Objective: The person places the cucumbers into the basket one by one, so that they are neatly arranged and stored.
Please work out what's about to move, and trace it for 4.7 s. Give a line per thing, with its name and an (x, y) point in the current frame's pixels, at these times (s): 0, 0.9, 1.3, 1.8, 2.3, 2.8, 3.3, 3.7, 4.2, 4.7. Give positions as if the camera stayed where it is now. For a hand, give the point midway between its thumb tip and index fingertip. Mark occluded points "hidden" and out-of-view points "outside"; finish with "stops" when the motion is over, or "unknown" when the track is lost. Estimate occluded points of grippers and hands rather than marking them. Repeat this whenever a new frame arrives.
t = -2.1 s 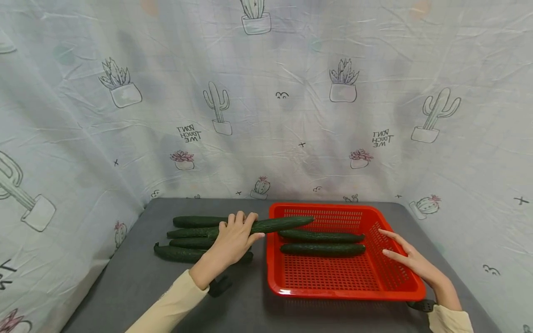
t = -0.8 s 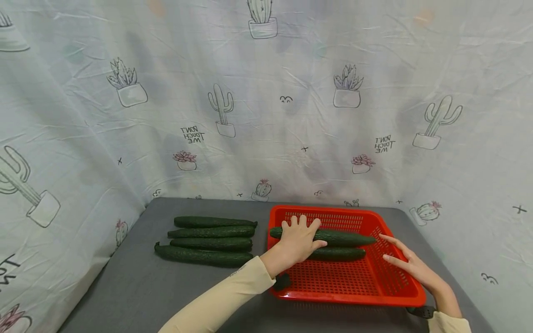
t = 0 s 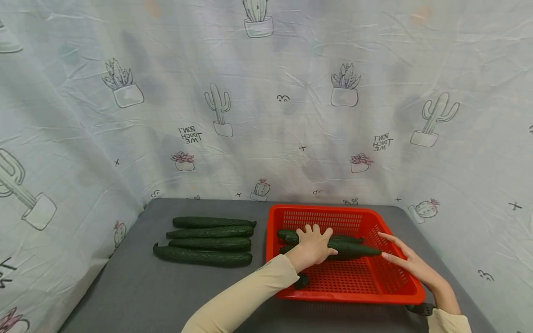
dark green tapered cucumber: (333, 247) (332, 256) (332, 256) (331, 261) (331, 261) (330, 268) stops
left hand: (334, 245) (332, 256) (330, 257) (330, 257) (329, 253) (329, 240) (325, 239) (317, 237) (296, 236) (269, 241)

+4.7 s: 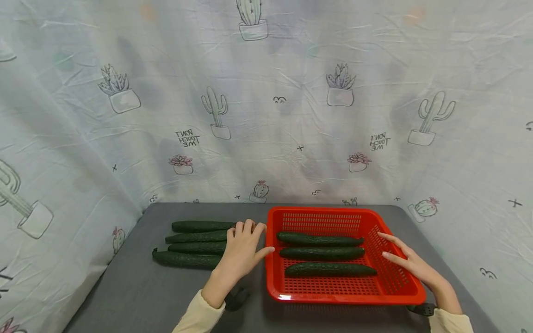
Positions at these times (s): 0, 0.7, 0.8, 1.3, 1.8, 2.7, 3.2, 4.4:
long thick green cucumber: (202, 261) (202, 261) (202, 261) (202, 261) (202, 262) (200, 261) (203, 250) (245, 235)
left hand: (267, 243) (230, 253) (225, 255) (208, 262) (206, 265) (205, 265) (209, 252) (252, 238)

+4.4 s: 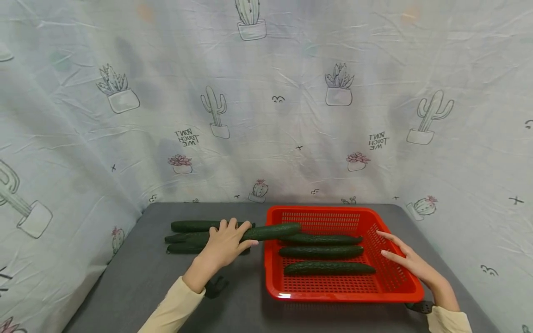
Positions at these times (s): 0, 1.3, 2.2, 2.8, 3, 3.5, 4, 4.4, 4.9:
long thick green cucumber: (244, 235) (311, 249) (329, 250) (334, 256) (336, 256) (331, 265) (331, 278) stops
left hand: (251, 237) (319, 250) (340, 251) (346, 260) (345, 262) (338, 270) (338, 276) (337, 271) (331, 262)

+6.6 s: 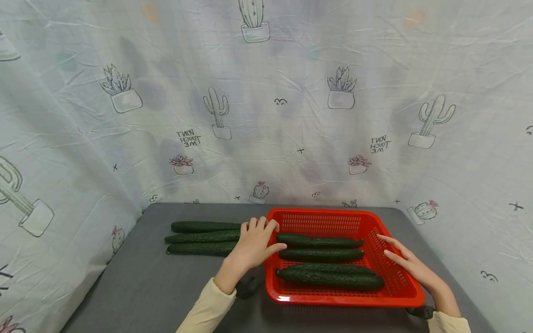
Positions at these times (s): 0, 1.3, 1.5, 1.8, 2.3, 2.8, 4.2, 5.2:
straight green cucumber: (208, 249) (208, 249) (208, 249) (208, 249) (209, 250) (208, 252) (219, 230) (262, 220)
left hand: (279, 242) (222, 249) (216, 251) (212, 251) (212, 252) (212, 254) (227, 230) (270, 221)

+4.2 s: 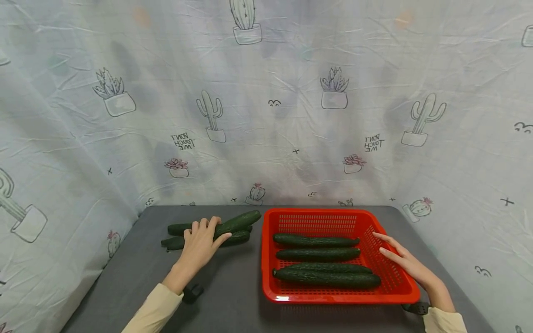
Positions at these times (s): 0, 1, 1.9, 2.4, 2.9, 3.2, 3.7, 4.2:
straight green cucumber: (215, 231) (258, 220) (301, 224) (317, 232) (321, 239) stops
left hand: (222, 231) (265, 222) (307, 226) (324, 233) (332, 238) (329, 241) stops

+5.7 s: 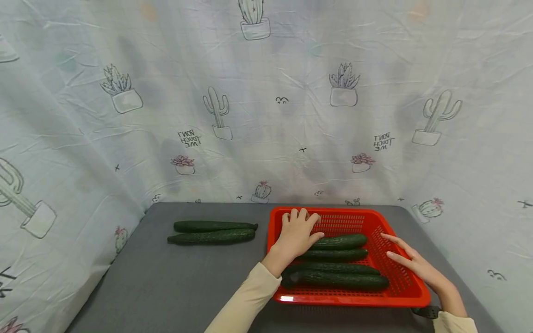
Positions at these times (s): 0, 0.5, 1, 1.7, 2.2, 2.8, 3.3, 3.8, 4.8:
bumpy pointed green cucumber: (212, 237) (212, 237) (212, 237) (212, 237) (212, 237) (212, 237) (211, 240) (213, 239) (237, 231)
left hand: (320, 231) (297, 230) (265, 228) (231, 232) (222, 238) (221, 239) (221, 241) (225, 237) (250, 231)

